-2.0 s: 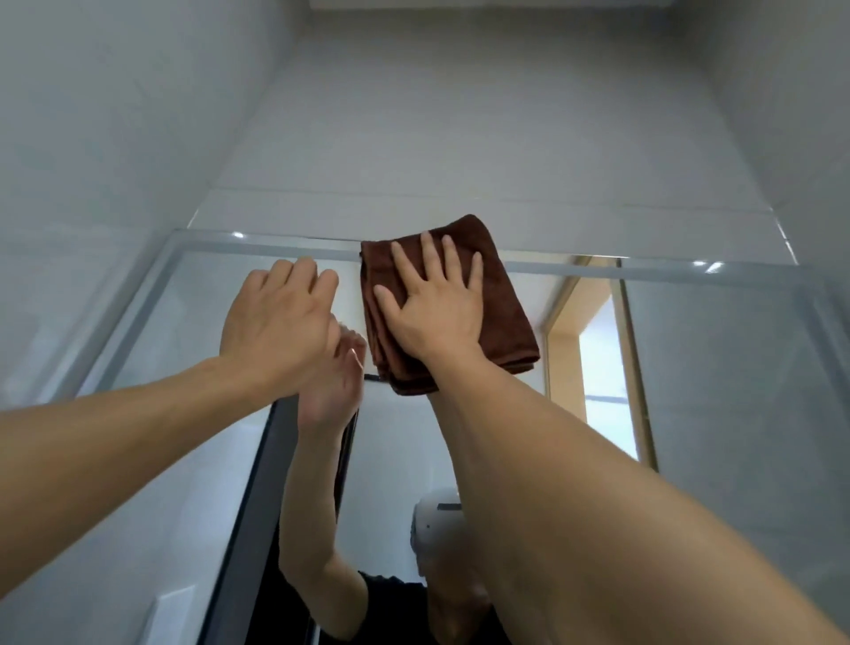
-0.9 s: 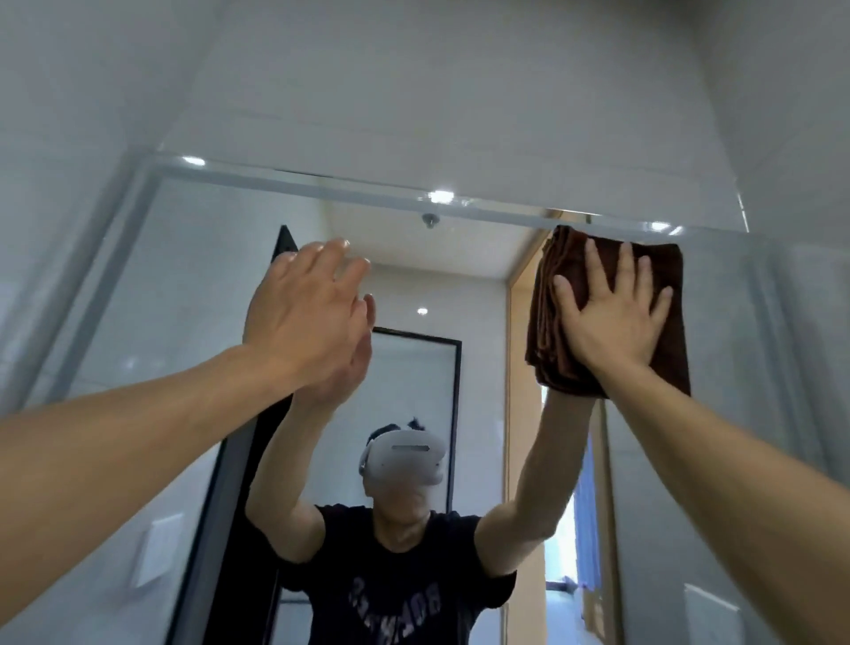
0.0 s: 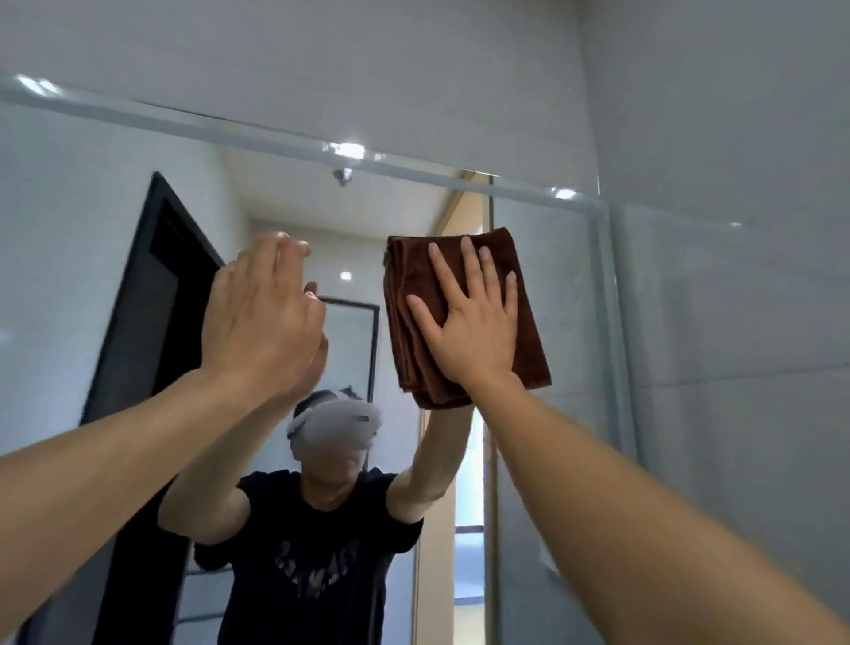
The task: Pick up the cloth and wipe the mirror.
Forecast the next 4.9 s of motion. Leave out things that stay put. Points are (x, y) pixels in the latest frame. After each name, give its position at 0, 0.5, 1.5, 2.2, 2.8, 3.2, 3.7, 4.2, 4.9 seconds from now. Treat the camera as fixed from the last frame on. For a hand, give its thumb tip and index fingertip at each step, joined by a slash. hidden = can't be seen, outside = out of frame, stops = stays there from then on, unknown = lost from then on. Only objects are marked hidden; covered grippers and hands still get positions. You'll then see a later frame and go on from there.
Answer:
folded brown cloth: (464, 318) (580, 349) (412, 409) (532, 493) (132, 523) (445, 569) outside outside outside
left hand: (301, 299)/(300, 258) (310, 328)/(310, 285) (240, 380)/(234, 330) (358, 446)/(358, 385) outside (232, 576)/(251, 495) outside/(406, 583) outside outside
right hand: (417, 297)/(438, 247) (544, 321)/(574, 284) (366, 390)/(394, 334) (491, 466)/(526, 414) (65, 517)/(115, 430) (403, 551)/(435, 482) outside/(619, 612) outside outside

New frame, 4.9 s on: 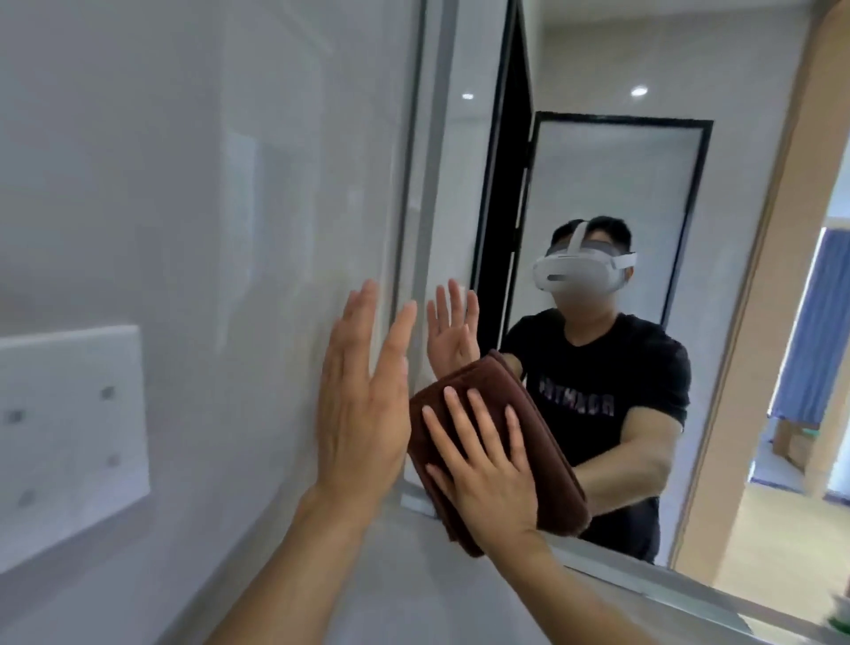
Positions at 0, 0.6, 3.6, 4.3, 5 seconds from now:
folded brown cloth: (495, 452) (458, 473) outside outside (581, 295)
left hand: (389, 359)/(397, 304) (389, 353)/(382, 296) (558, 221)/(534, 176) (435, 68)/(424, 11) (565, 202)/(566, 170)
right hand: (436, 458)/(438, 405) (416, 524)/(388, 462) outside outside (559, 323)/(532, 266)

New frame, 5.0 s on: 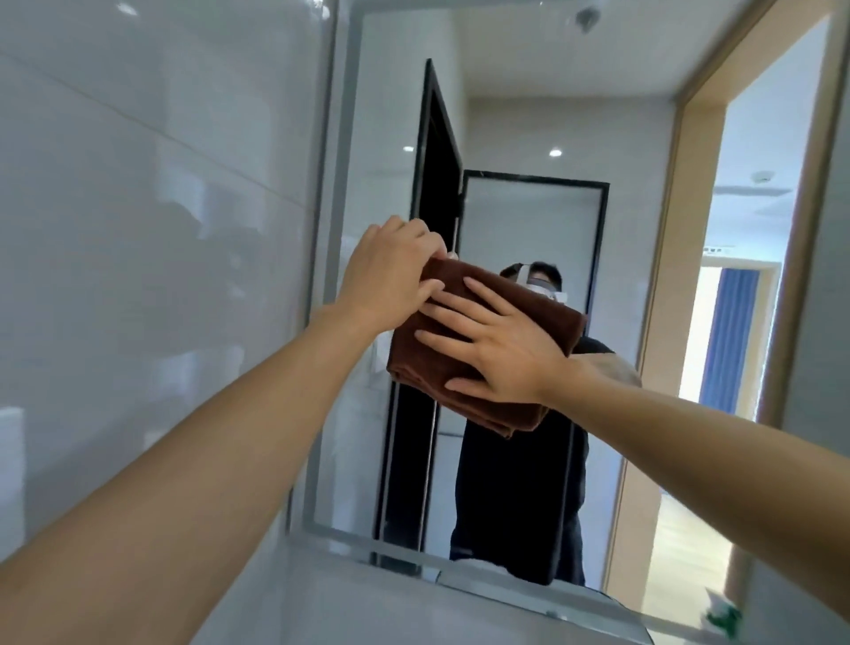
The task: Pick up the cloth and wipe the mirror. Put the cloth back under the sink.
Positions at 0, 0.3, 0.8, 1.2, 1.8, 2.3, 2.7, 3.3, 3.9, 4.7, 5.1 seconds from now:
folded brown cloth: (481, 346) (486, 364) (471, 369) (428, 529) outside outside outside outside hidden hidden hidden
left hand: (442, 279)/(441, 254) (440, 295)/(447, 283) (428, 311)/(449, 285) (368, 554)/(383, 522) outside outside outside outside outside unknown
right hand: (445, 377)/(423, 327) (492, 355)/(462, 319) (537, 359)/(554, 335) (533, 569)/(554, 536) outside outside outside outside unknown

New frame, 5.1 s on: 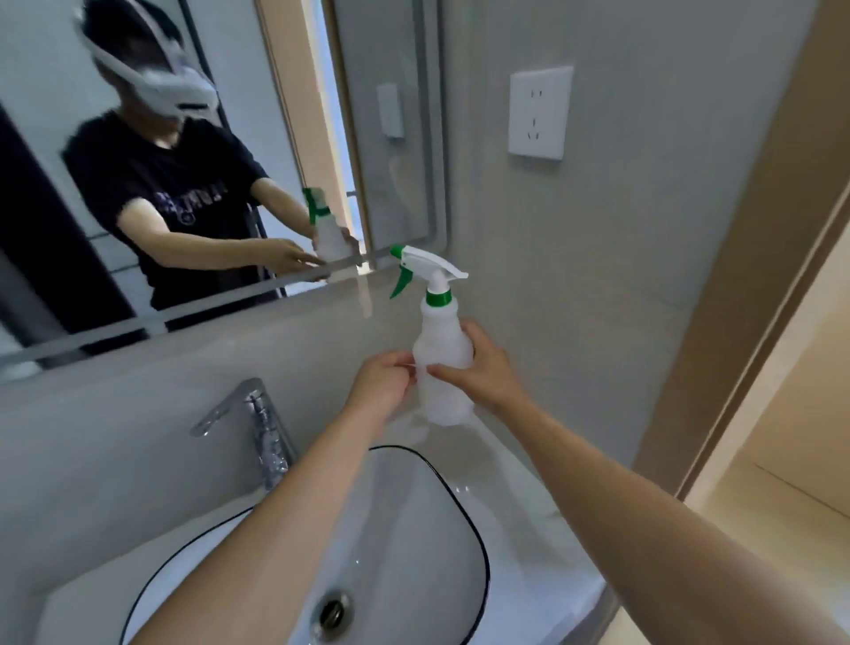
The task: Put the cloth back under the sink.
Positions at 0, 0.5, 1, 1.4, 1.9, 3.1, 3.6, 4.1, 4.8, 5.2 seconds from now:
white spray bottle with green trigger: (442, 352) (56, 198) outside outside outside outside outside outside hidden hidden
left hand: (403, 383)/(430, 365) outside/(39, 221) unknown
right hand: (427, 369)/(446, 330) (44, 185)/(44, 131) outside outside outside (44, 131)/(38, 97) outside outside unknown

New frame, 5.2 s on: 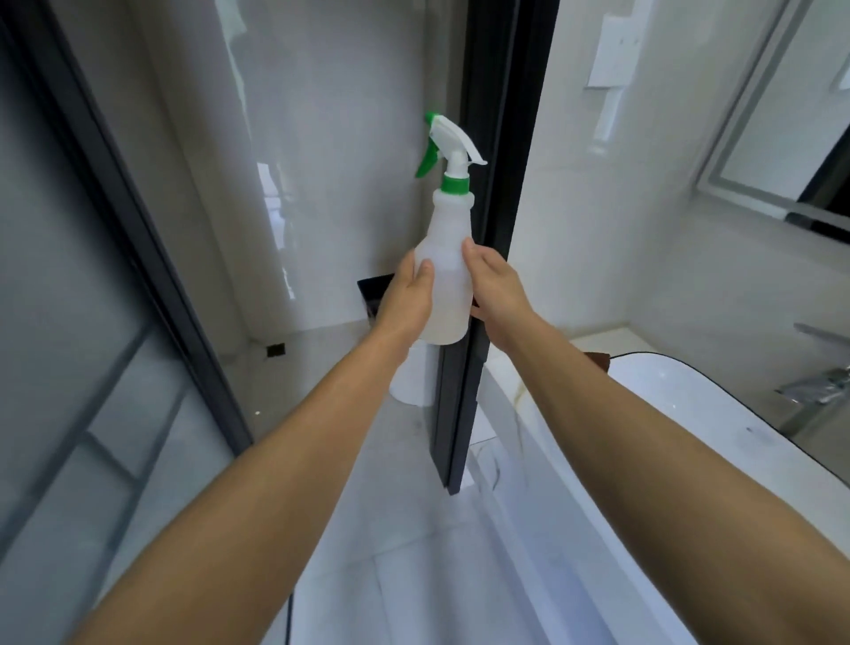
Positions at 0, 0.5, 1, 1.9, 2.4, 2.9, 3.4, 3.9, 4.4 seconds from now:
white spray bottle with green trigger: (446, 259) (416, 388) (421, 462) (517, 531) (582, 568) (583, 575) (597, 586) (615, 601) (615, 601)
left hand: (424, 258)/(429, 247) (401, 391)/(401, 377) (409, 463)/(409, 451) (500, 524)/(506, 511) (573, 563)/(568, 542) (578, 571)/(574, 554) (581, 582)/(585, 562) (582, 571)/(603, 586) (585, 569)/(605, 585)
right hand: (464, 240)/(454, 250) (430, 376)/(421, 381) (434, 455)/(425, 455) (529, 540)/(516, 532) (591, 580)/(589, 573) (596, 590)/(599, 584) (611, 607)/(611, 595) outside/(631, 629) outside/(630, 636)

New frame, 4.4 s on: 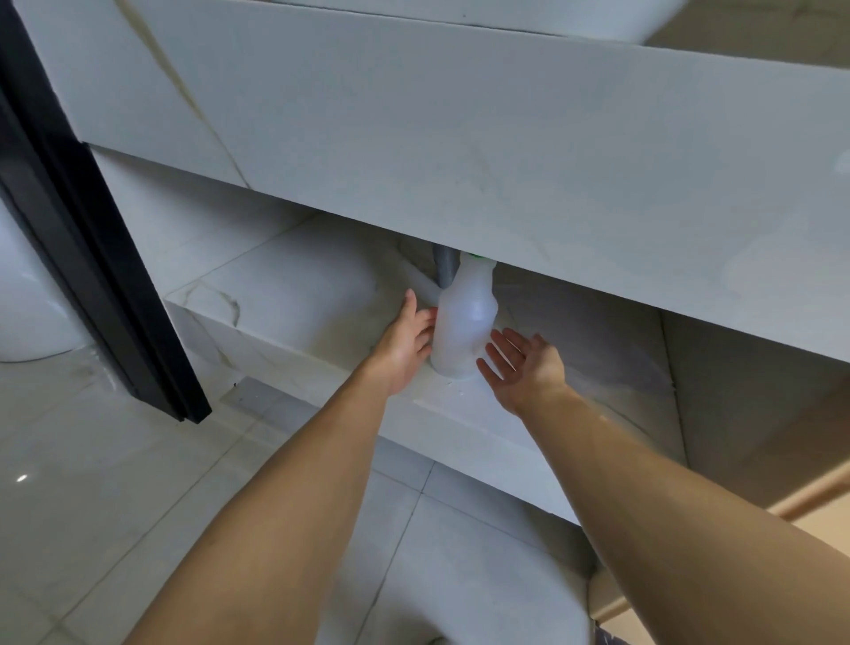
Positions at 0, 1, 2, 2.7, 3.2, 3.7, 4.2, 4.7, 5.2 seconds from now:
left hand: (412, 292)/(443, 310) (380, 295)/(412, 310) outside outside outside outside outside outside unknown
right hand: (533, 335)/(499, 331) (505, 353)/(480, 355) (11, 125)/outside outside outside outside outside outside unknown

